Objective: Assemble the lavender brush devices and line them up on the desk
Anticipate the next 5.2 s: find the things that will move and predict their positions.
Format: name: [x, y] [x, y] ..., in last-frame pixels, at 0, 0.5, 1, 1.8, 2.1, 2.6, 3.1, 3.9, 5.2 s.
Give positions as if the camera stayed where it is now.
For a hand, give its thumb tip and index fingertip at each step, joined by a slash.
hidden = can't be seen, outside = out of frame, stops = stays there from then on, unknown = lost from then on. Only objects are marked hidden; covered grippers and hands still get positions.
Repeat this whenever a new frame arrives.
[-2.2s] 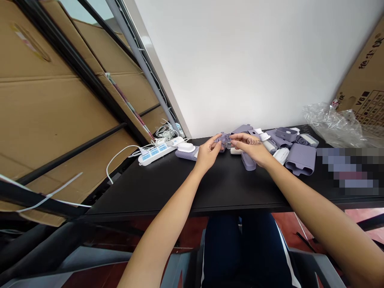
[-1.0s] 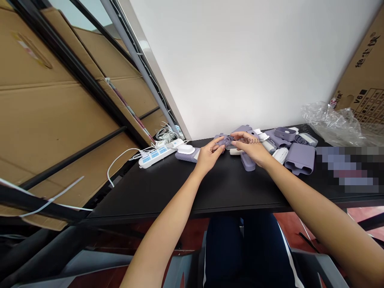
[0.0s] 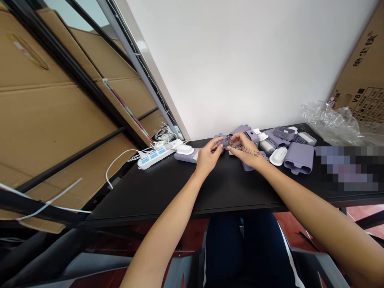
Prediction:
lavender device body with white oval brush: [187, 154] [187, 154] [187, 154] [187, 154] [187, 154] [187, 154] [187, 154] [191, 151] [203, 140]
metal spring with lavender clip: [235, 146] [236, 147] [237, 146] [237, 146] [237, 147] [237, 146] [235, 144] [229, 128] [250, 116]
left hand: [223, 146]/[223, 139] [225, 145]/[225, 140] [225, 143]/[224, 142] [226, 144]/[225, 142] [226, 144]/[226, 142] [226, 144]/[226, 142] [223, 143]/[223, 141] [194, 142]/[191, 140] [205, 149]/[194, 125]
right hand: [228, 149]/[231, 142] [228, 148]/[234, 141] [228, 148]/[230, 138] [229, 148]/[227, 141] [229, 148]/[228, 141] [229, 149]/[229, 142] [229, 148]/[227, 141] [231, 142]/[234, 138] [243, 130]/[245, 128]

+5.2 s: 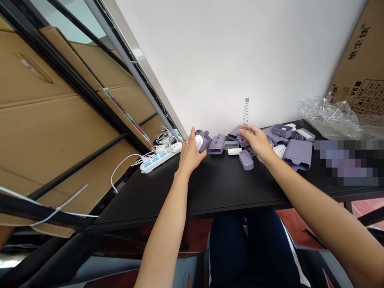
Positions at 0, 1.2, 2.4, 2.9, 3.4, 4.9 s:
lavender device body with white oval brush: [201, 142] [189, 158] stops
metal spring with lavender clip: [246, 116] [220, 136] [223, 160] [225, 160] [224, 152] [229, 155]
lavender end cover: [246, 161] [245, 159] [246, 135] [245, 135] hidden [247, 129]
left hand: [205, 151]/[192, 128] [217, 145]/[214, 148] [228, 155]/[221, 161] [228, 155]/[222, 159] [227, 151]/[222, 144] [214, 145]/[211, 141]
right hand: [239, 130]/[242, 128] [239, 159]/[239, 148] [247, 126]/[244, 130] [244, 128]/[242, 128] unknown

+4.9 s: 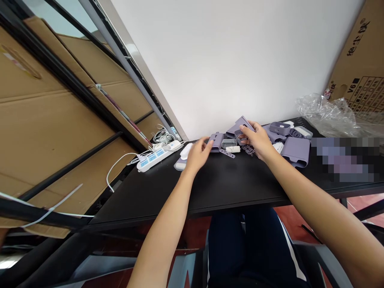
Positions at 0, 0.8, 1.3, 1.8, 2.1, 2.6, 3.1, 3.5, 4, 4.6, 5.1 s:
lavender device body with white oval brush: [184, 157] [202, 141] [213, 146] [216, 146] [219, 145] [221, 147] [222, 149] [222, 147] [223, 147] stops
lavender end cover: [245, 126] [256, 119] [251, 121] [246, 122] [240, 126] [233, 135] [232, 137] stops
left hand: [212, 143]/[209, 139] [207, 149]/[199, 128] [215, 154]/[212, 130] [216, 154]/[217, 136] [219, 155]/[217, 133] [222, 157]/[221, 134] [222, 158]/[221, 134] [223, 157]/[221, 135] [223, 157]/[221, 134] [225, 156]/[221, 132] [226, 157]/[224, 133]
right hand: [240, 126]/[242, 123] [254, 113]/[257, 119] [249, 117]/[253, 121] [240, 123]/[247, 119] [235, 128]/[237, 126] [231, 134]/[231, 126] [234, 131]/[231, 127] [235, 130]/[231, 127] [234, 131]/[230, 127] stops

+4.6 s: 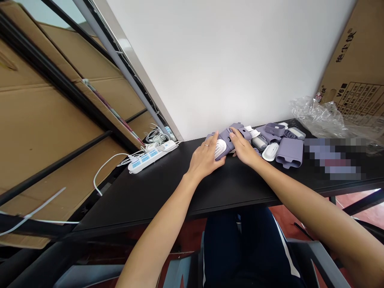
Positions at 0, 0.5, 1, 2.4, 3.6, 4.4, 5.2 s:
lavender device body with white oval brush: [221, 147] [223, 147] [189, 142] [177, 157] stops
lavender end cover: [229, 138] [229, 138] [191, 128] [186, 147] stops
perforated lavender housing: [212, 143] [212, 143] [212, 143] [211, 142] [204, 151] [217, 153] [217, 153]
white roller: [230, 150] [230, 150] [230, 150] [226, 150] [230, 135] [227, 140] [224, 148]
left hand: [222, 157]/[217, 132] [222, 158]/[221, 133] [197, 144]/[181, 126] [213, 155]/[214, 144] [212, 147]/[200, 127] [224, 161]/[219, 139] [226, 162]/[219, 138]
right hand: [230, 133]/[227, 129] [230, 133]/[227, 130] [236, 128]/[231, 127] [231, 150]/[226, 147] [232, 134]/[236, 135] [225, 142]/[226, 140] [222, 151]/[223, 147]

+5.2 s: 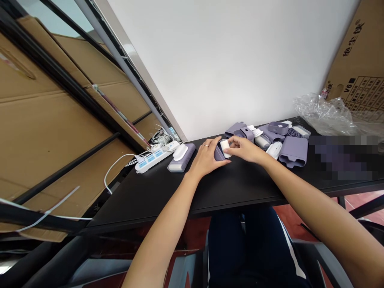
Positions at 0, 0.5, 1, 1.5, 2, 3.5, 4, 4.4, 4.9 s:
perforated lavender housing: [220, 153] [219, 153] [219, 152] [217, 151] [219, 152] [204, 153] stops
white roller: [226, 147] [225, 148] [224, 148] [223, 145] [225, 147] [202, 136] [205, 137] [203, 136] [202, 136]
clear plastic cap: [227, 144] [227, 144] [227, 144] [227, 144] [227, 144] [227, 144] [226, 145] [223, 146] [220, 150]
left hand: [229, 162]/[222, 138] [229, 161]/[222, 139] [229, 162]/[222, 138] [228, 159]/[220, 136] [227, 161]/[220, 136] [207, 139]/[203, 135] [206, 137]/[208, 141] [205, 136]/[206, 140] [204, 137]/[204, 137]
right hand: [224, 151]/[225, 147] [225, 151]/[225, 149] [225, 151]/[225, 148] [223, 147]/[223, 151] [225, 150]/[228, 152] [243, 135]/[240, 134] [234, 150]/[233, 143] [223, 154]/[224, 144] [223, 156]/[220, 150]

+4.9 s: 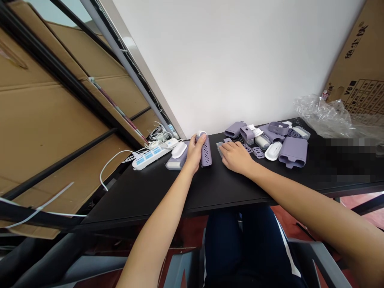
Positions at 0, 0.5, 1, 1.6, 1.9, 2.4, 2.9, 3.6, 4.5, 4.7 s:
perforated lavender housing: [205, 152] [202, 150] [200, 148] [216, 145] [220, 146] [219, 145] [219, 145] [219, 145] [202, 147] [203, 145]
white roller: [202, 134] [196, 133] [198, 135] [221, 140] [222, 139] [222, 138] [222, 138] [222, 139] hidden hidden
clear plastic cap: [220, 149] [215, 158] [213, 165] [227, 136] [224, 138] [224, 136] [224, 136] [224, 139] hidden hidden
left hand: [204, 135]/[204, 135] [203, 135]/[198, 133] [207, 138]/[193, 131] [226, 151]/[217, 134] [230, 152]/[215, 130] [228, 150]/[216, 130] [228, 151]/[216, 130] [226, 151]/[215, 128] [187, 130]/[193, 136] [186, 131]/[192, 138]
right hand: [222, 155]/[220, 149] [222, 162]/[214, 154] [215, 171]/[210, 161] [229, 134]/[229, 131] [223, 140]/[223, 134] [225, 139]/[224, 130] [223, 140]/[225, 132] [221, 146]/[222, 133] [248, 123]/[246, 129] [246, 143]/[249, 146]

